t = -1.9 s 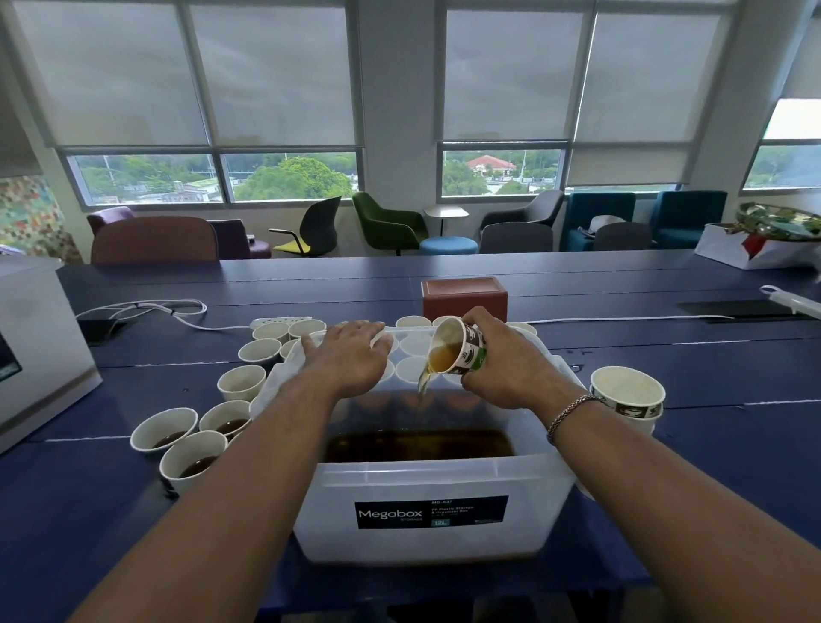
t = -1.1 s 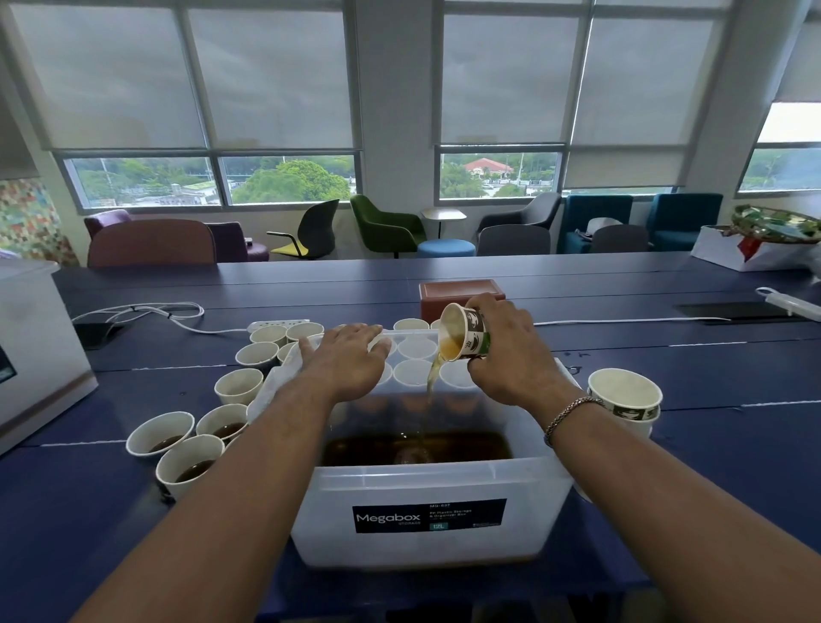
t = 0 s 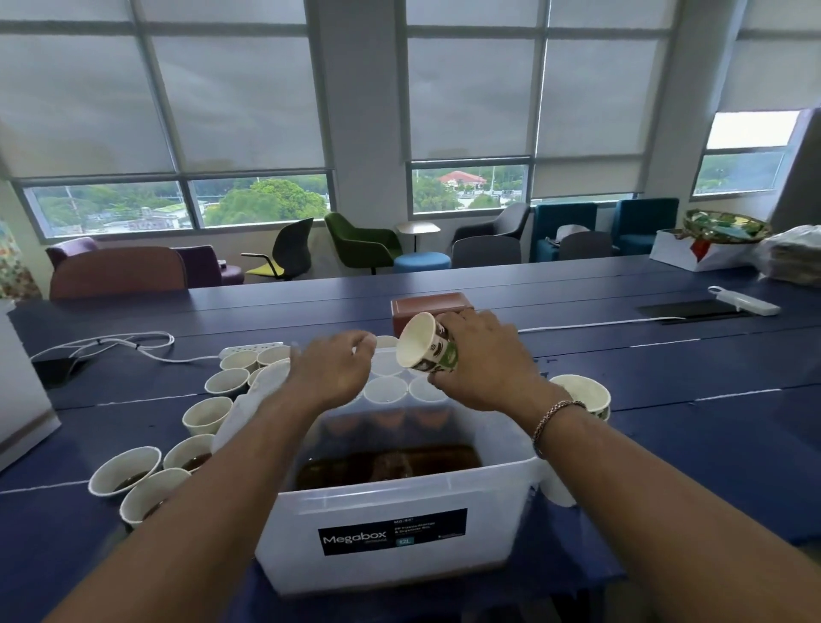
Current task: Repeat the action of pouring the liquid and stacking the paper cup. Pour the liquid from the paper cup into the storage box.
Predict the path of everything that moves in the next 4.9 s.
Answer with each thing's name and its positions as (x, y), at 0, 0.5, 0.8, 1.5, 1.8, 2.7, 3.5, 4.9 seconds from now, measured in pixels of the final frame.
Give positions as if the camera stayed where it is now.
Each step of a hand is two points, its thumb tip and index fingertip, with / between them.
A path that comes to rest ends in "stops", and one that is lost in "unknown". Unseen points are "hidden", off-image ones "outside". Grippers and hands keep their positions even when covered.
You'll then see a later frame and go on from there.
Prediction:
patterned paper cup: (426, 344) (574, 332) (579, 366) (577, 402) stops
patterned paper cup: hidden hidden hidden (502, 349) (487, 342) (505, 310) (426, 319) (424, 374)
left hand: (371, 331)/(371, 336) (546, 294)/(547, 292) (558, 320)/(549, 316) (522, 299)/(522, 314) (481, 297)/(481, 304) (477, 299)/(479, 310) (397, 288)/(401, 306) (355, 376)/(350, 341)
right hand: (428, 371)/(433, 315) (548, 361)/(569, 299) (556, 383)/(579, 313) (528, 328)/(523, 313) (508, 341)/(497, 339) (521, 304)/(523, 309) (402, 330)/(419, 295) (423, 407)/(424, 350)

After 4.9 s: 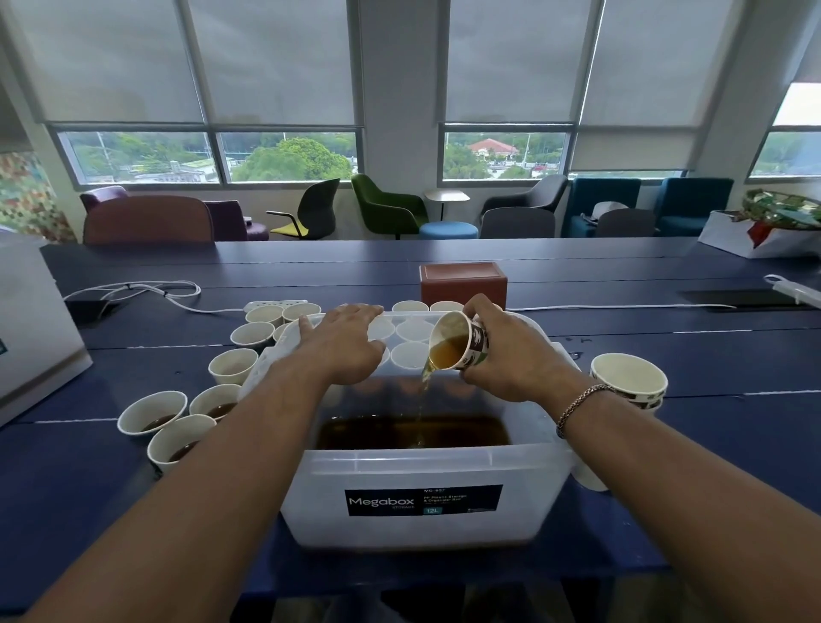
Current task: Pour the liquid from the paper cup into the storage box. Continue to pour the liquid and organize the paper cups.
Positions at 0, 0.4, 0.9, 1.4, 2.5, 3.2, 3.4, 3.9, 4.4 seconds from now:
patterned paper cup: (458, 342) (462, 325) (464, 321) (461, 318) (621, 304) (628, 376) stops
left hand: (385, 338)/(381, 301) (385, 339)/(380, 300) (385, 338)/(381, 300) (384, 338)/(380, 301) (589, 265)/(586, 265) (560, 273)/(555, 275) (537, 275)/(537, 283) (511, 278)/(512, 283) (509, 283)/(512, 286)
right hand: (456, 376)/(461, 316) (460, 358)/(467, 297) (470, 350)/(469, 289) (470, 347)/(465, 281) (596, 323)/(628, 261) (604, 303)/(600, 299) (575, 319)/(555, 319) (542, 359)/(525, 361) (570, 358)/(559, 355)

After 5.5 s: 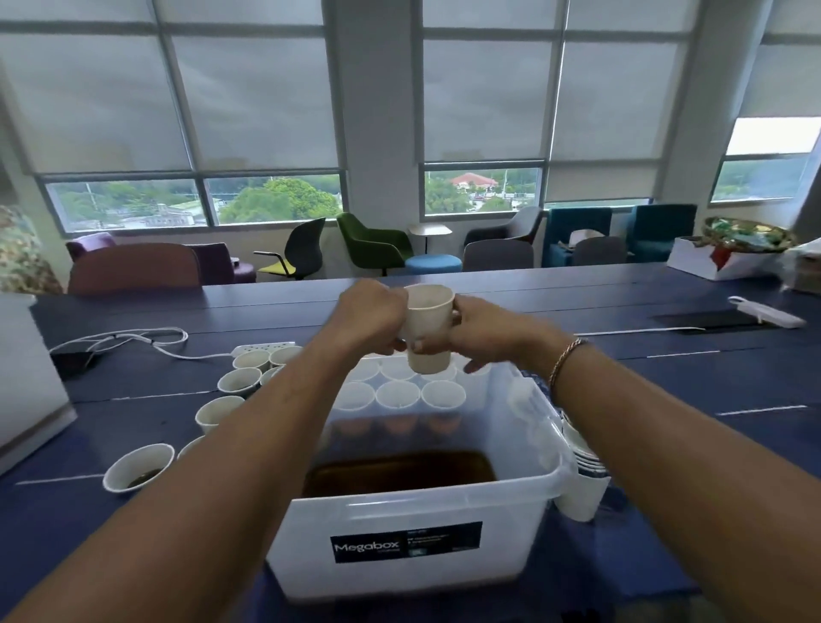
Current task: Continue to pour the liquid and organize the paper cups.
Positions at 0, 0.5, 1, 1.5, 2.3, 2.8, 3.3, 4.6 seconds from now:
plain white paper cup: (428, 326) (439, 362) (431, 375) (427, 398) (435, 370) (435, 367) (435, 363) (427, 357)
left hand: (404, 302)/(403, 306) (361, 346)/(357, 340) (359, 366)/(359, 345) stops
right hand: (413, 349)/(417, 315) (423, 376)/(437, 332) (422, 403)/(427, 355) (418, 419)/(421, 380) (429, 397)/(439, 345) (433, 393)/(440, 341) (434, 388)/(439, 334) (442, 386)/(441, 329)

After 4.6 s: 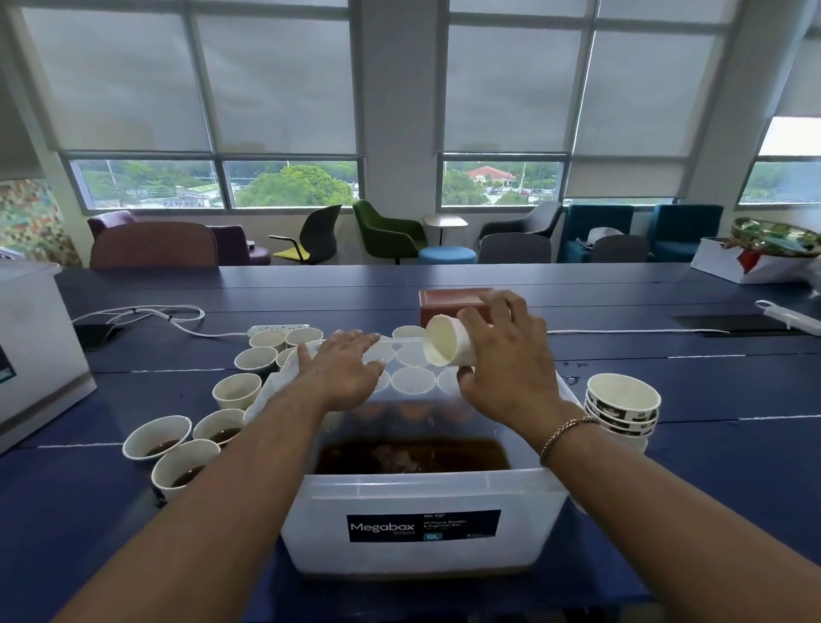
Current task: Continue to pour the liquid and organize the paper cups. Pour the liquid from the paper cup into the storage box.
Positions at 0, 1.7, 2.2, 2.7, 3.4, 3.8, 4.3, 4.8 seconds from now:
plain white paper cup: (449, 342) hidden hidden hidden (628, 387) stops
plain white paper cup: hidden (485, 355) (485, 355) (498, 356) (456, 310) (445, 319) (458, 340) (450, 355)
left hand: (381, 353)/(377, 331) (460, 307)/(465, 317) (465, 287)/(464, 294) (464, 283)/(460, 289) (446, 276)/(440, 280) (420, 286)/(420, 301) (387, 323)/(385, 331) (384, 344)/(386, 327)
right hand: (462, 372)/(464, 314) (501, 310)/(500, 318) unknown

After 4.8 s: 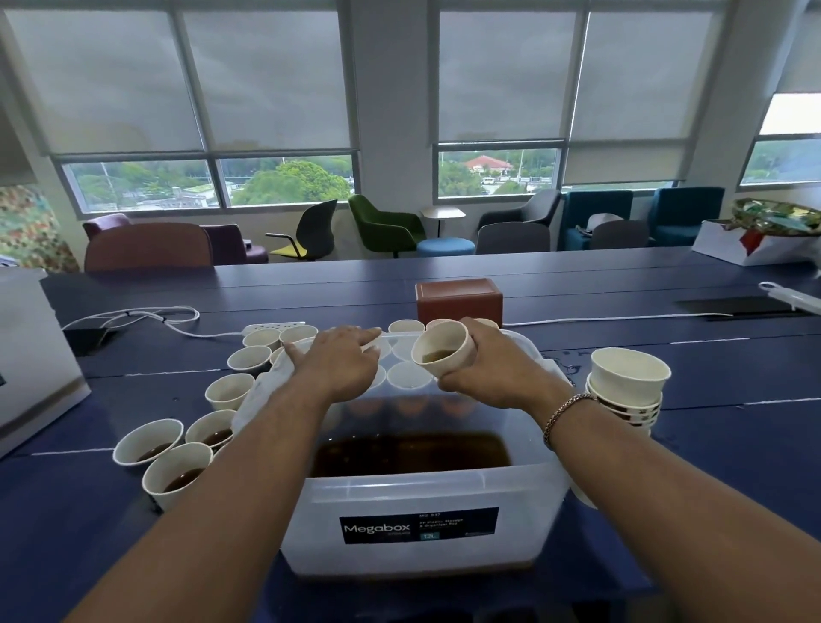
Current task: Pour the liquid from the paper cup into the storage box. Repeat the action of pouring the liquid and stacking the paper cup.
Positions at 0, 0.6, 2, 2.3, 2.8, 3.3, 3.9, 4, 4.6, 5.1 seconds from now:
plain white paper cup: (445, 349) (444, 380) (445, 346) (443, 341) (436, 323) (448, 324) (630, 295) (640, 305) (641, 353) (641, 353)
left hand: (376, 340)/(379, 322) (380, 346)/(378, 322) (376, 354)/(378, 322) (377, 354)/(377, 323) (375, 356)/(378, 323) (412, 288)/(419, 316) (600, 246)/(602, 260) (611, 257)/(612, 272) (477, 256)/(481, 277) (434, 266)/(435, 274)
right hand: (438, 381)/(442, 338) (436, 402)/(440, 366) (449, 368)/(444, 311) (452, 366)/(445, 306) (444, 357)/(441, 286) (431, 346)/(456, 300) (606, 286)/(640, 258) (612, 293)/(645, 265) (499, 261)/(503, 260) (481, 320)/(481, 319)

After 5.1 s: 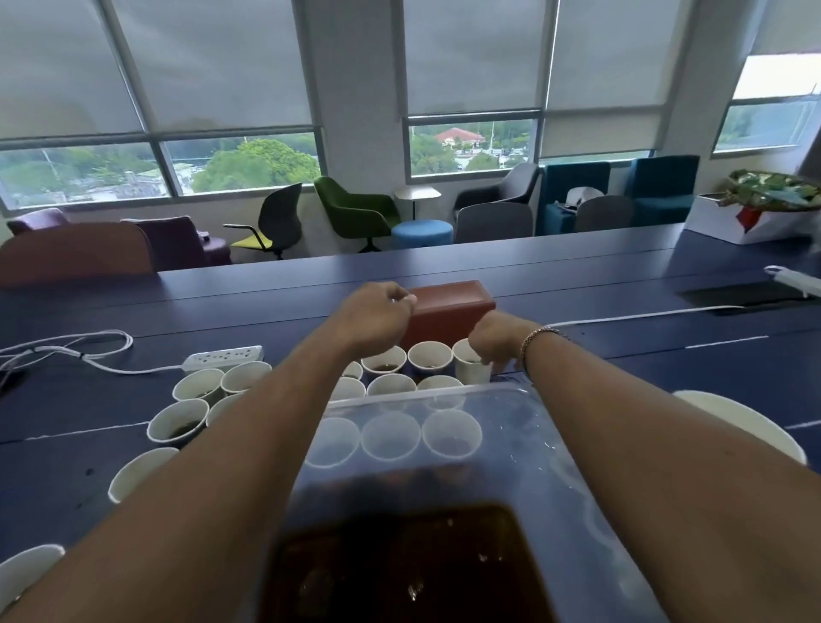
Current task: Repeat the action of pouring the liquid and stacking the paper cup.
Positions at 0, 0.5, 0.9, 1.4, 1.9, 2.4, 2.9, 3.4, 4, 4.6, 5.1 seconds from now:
plain white paper cup: (471, 360) (476, 362) (494, 326) (453, 340) (436, 403) (481, 406) (465, 414) (450, 447) (451, 451) (456, 426) (458, 423)
left hand: (414, 294)/(416, 300) (441, 301)/(444, 302) (442, 282)/(444, 285) (416, 291)/(413, 316) (387, 362)/(398, 379) (360, 380)/(364, 393) (338, 432)/(341, 384) (342, 432)/(339, 382) (347, 434)/(338, 381) (349, 435)/(337, 380) (350, 432)/(347, 385)
right hand: (477, 352)/(475, 348) (484, 374)/(490, 377) (500, 322)/(497, 312) (453, 308)/(446, 307) (406, 448)/(410, 356) (441, 430)/(470, 354) (441, 465)/(471, 374) (445, 501)/(451, 410) (446, 503)/(453, 410) (449, 470)/(461, 384) (453, 465)/(461, 380)

